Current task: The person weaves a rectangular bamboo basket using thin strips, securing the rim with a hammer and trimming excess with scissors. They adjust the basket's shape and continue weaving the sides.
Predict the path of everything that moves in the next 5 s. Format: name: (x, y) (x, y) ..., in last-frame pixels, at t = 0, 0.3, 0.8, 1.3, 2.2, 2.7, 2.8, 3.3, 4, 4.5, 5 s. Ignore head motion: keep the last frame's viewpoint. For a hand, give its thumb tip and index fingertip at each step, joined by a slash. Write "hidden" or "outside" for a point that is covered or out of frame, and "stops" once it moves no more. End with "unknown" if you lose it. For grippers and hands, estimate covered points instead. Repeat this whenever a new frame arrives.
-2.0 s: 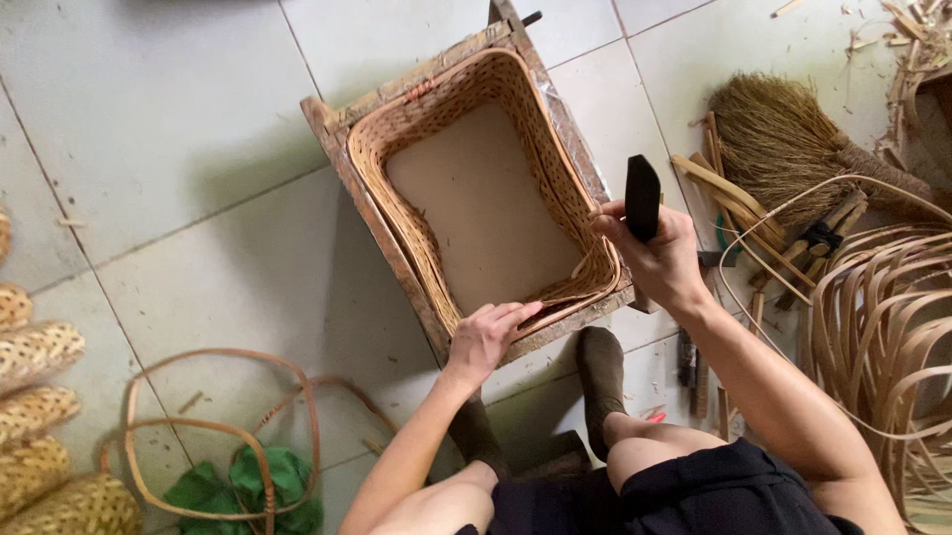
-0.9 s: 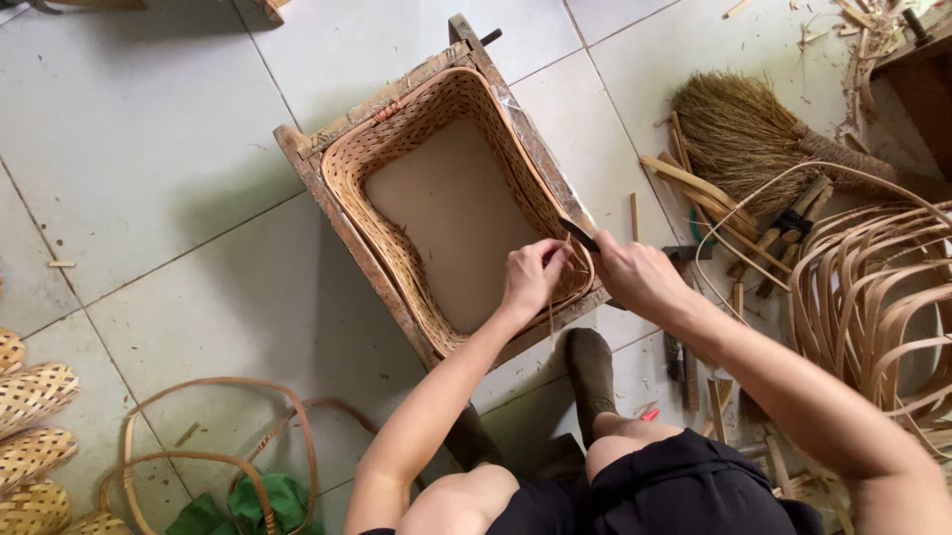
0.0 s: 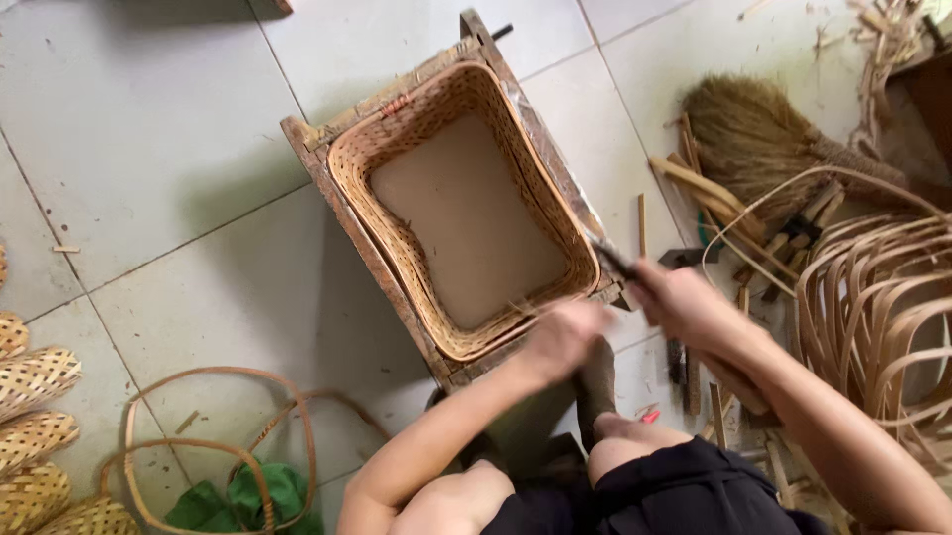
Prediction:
woven rectangular bamboo basket: (463, 210) (463, 210) (467, 211) (469, 213) (384, 191) (447, 242) (471, 260) (505, 269) (507, 273) (502, 273) (488, 271)
wooden mould frame: (458, 210) (458, 210) (467, 211) (469, 212) (384, 196) (447, 242) (471, 260) (505, 269) (507, 267) (501, 268) (490, 268)
black-bladed knife with wooden handle: (640, 282) (686, 300) (653, 376) (648, 382) (663, 391) stops
thin bamboo rim hoop: (759, 201) (759, 201) (759, 201) (759, 201) (759, 201) (759, 201) (759, 201) (759, 201) (759, 201) (759, 201) (715, 279)
thin bamboo sliver: (535, 312) (553, 327) (588, 358) (588, 358) (588, 358) (588, 358) hidden hidden hidden hidden hidden
left hand: (599, 336)/(613, 332) (611, 373)/(643, 362) (459, 392)/(455, 352) (481, 382)/(467, 337) (480, 308)/(437, 253) (429, 383)/(435, 335) (435, 395)/(446, 348) (486, 390)/(482, 357) (501, 390)/(494, 354) (503, 391)/(495, 357) (509, 358)/(514, 339)
right hand: (630, 290)/(637, 287) (670, 302)/(677, 306) (640, 377)/(647, 376) (649, 364)/(654, 363) (493, 160)/(460, 134) (540, 303)/(530, 280) (561, 349)/(553, 326) (569, 376)/(529, 339) (571, 378)/(530, 344) (577, 359)/(554, 312) (725, 297)/(718, 288)

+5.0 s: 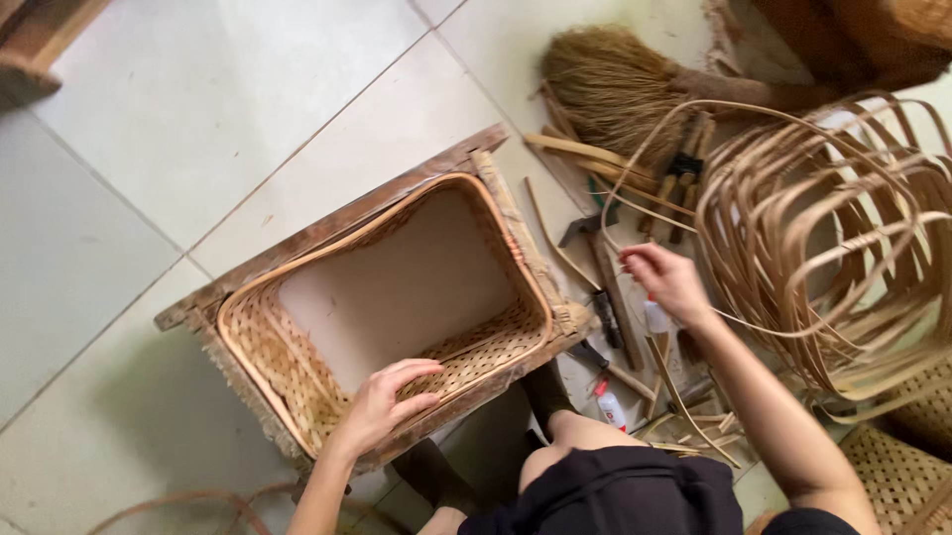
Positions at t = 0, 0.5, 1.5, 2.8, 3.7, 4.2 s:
woven rectangular bamboo basket: (387, 315) (391, 311) (390, 317) (377, 339) (397, 311) (396, 312)
wooden mould frame: (387, 312) (391, 311) (390, 317) (377, 339) (397, 311) (395, 309)
green-handled scissors: (602, 198) (602, 198) (605, 168) (493, 339) (553, 364) (537, 363)
thin bamboo rim hoop: (617, 245) (660, 181) stops
bunch of short bamboo strips: (592, 156) (594, 152) (588, 129) (581, 143) stops
left hand: (437, 398)/(439, 373) (437, 391)/(445, 366) (438, 392)/(442, 377) (469, 349)/(480, 316) (462, 379)/(461, 369) (457, 374)/(457, 368)
right hand: (633, 256)/(625, 248) (612, 189)/(610, 174) (611, 162)/(605, 162) (551, 331)/(538, 333) (559, 375)/(548, 332) (542, 376)/(536, 339)

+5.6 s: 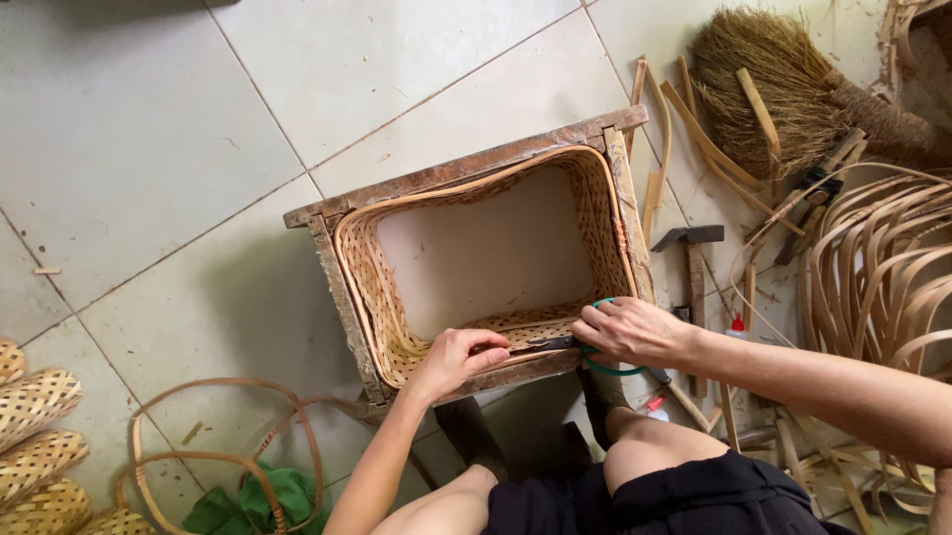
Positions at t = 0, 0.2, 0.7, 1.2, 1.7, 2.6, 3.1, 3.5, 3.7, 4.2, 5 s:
green-handled scissors: (585, 348) (582, 346) (575, 346) (559, 348) (543, 348) (538, 350) (525, 352) (510, 356) (523, 351) (512, 357) (492, 363)
left hand: (505, 354)/(504, 343) (504, 353)/(503, 342) (505, 352)/(503, 341) (462, 371)/(460, 347) (467, 364)/(465, 353) (465, 362)/(462, 356) (461, 366)/(459, 358) (448, 372)/(444, 362) (448, 367)/(446, 360) (446, 366)/(444, 358) (426, 357)/(427, 348)
right hand: (594, 365)/(590, 328) (593, 364)/(589, 326) (583, 363)/(579, 325) (570, 365)/(560, 327) (554, 364)/(544, 327) (549, 367)/(543, 329) (538, 366)/(529, 331) (525, 369)/(517, 332) (537, 364)/(524, 326) (526, 371)/(519, 336) (502, 376)/(498, 341)

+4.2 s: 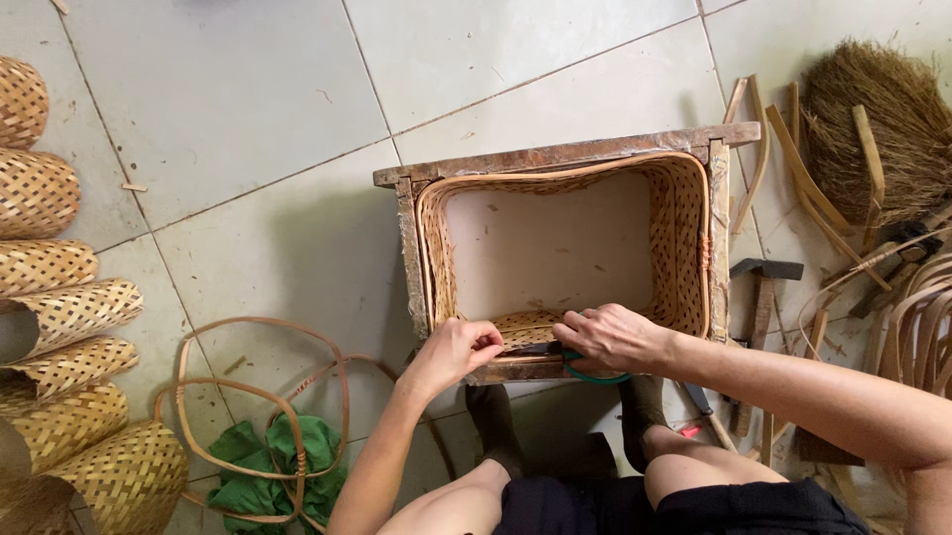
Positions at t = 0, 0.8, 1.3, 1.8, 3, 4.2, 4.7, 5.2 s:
woven rectangular bamboo basket: (562, 262) (564, 260) (564, 260) (563, 260) (563, 258) (555, 259) (546, 258) (543, 258)
green-handled scissors: (564, 352) (544, 354) (534, 356) (524, 357) (508, 361) (770, 345) (791, 335) (791, 335)
thin bamboo rim hoop: (845, 276) (845, 276) (845, 276) (845, 276) (845, 276) (845, 276) (845, 276) (845, 393)
left hand: (497, 348)/(496, 341) (482, 335)/(483, 327) (474, 341)/(478, 325) (468, 327)/(472, 315) (467, 322)/(472, 313) (570, 378)/(578, 338) (566, 376)/(568, 341) (563, 375)/(565, 339)
right hand: (574, 370)/(573, 334) (549, 370)/(552, 335) (539, 368)/(541, 334) (527, 370)/(529, 333) (514, 373)/(509, 338) (773, 349)/(800, 336) (621, 376)/(606, 342) (856, 403)/(865, 377)

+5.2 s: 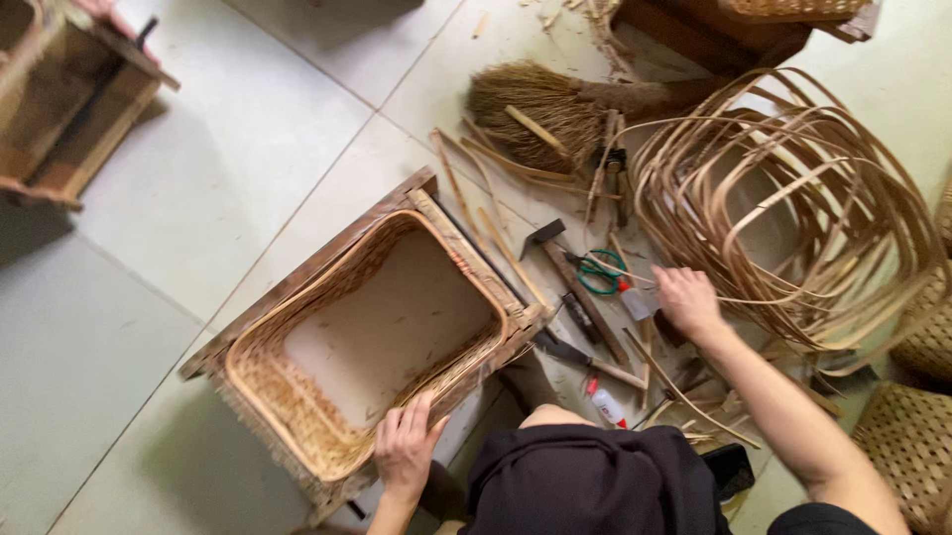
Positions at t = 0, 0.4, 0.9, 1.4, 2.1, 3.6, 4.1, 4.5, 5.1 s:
woven rectangular bamboo basket: (367, 342) (368, 343) (375, 341) (376, 336) (381, 332) (383, 330) (384, 331) (383, 330) (378, 336)
wooden mould frame: (367, 342) (368, 343) (375, 341) (376, 336) (381, 332) (383, 330) (384, 331) (383, 330) (378, 336)
thin bamboo rim hoop: (654, 282) (645, 320) (447, 262) (432, 261) (411, 264) (407, 275) (406, 272) (419, 280) (417, 271)
left hand: (447, 419)/(426, 391) (439, 431)/(390, 396) (356, 468)/(347, 458) (348, 468)/(341, 461) (376, 474)/(343, 460) (381, 472)/(348, 461) stops
right hand: (660, 285)/(651, 264) (578, 298)/(545, 285) (451, 416)/(419, 410) (430, 410)/(408, 414) (409, 414)/(396, 413) (385, 446)/(378, 443) (387, 440)/(381, 437) (415, 266)/(410, 243) (438, 219)/(438, 224)

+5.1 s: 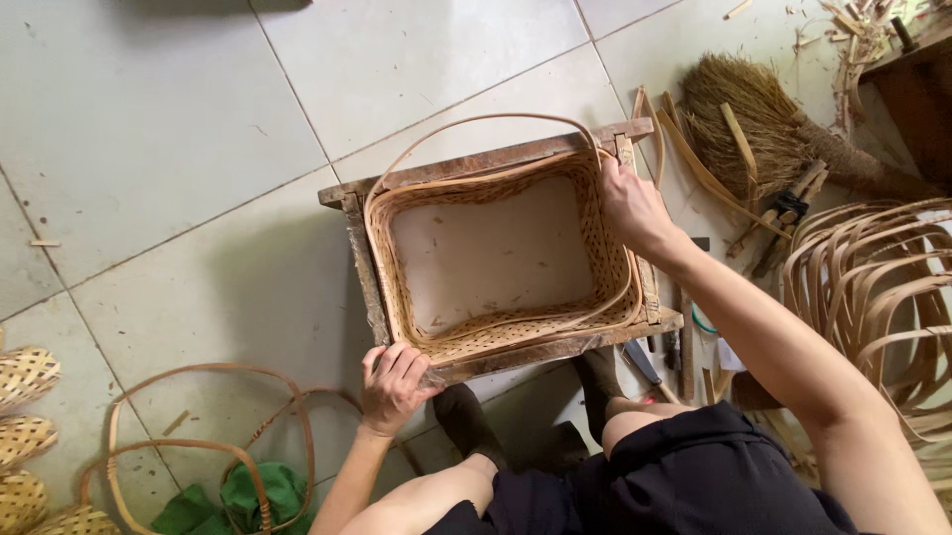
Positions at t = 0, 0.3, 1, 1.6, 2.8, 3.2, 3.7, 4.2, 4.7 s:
woven rectangular bamboo basket: (501, 257) (501, 257) (503, 254) (500, 255) (502, 256) (508, 253) (503, 280) stops
wooden mould frame: (501, 257) (501, 257) (503, 254) (500, 255) (502, 256) (504, 253) (499, 280) stops
thin bamboo rim hoop: (616, 215) (617, 215) (610, 202) (621, 222) (628, 230) (631, 227) (624, 240) (551, 171) (496, 206)
left hand: (442, 384)/(425, 359) (441, 384)/(425, 358) (444, 382)/(425, 358) (442, 383)/(424, 357) (442, 384)/(423, 357) (445, 381)/(427, 358) (453, 410)/(431, 392) (460, 406)/(431, 387) (431, 382)/(416, 368)
right hand: (624, 177)/(615, 181) (627, 181)/(619, 186) (619, 154)/(613, 162) (628, 216)/(625, 206) (637, 339)/(613, 309) (633, 338)/(616, 312) (610, 359)/(623, 326) (542, 213)/(509, 189) (496, 206)/(476, 193)

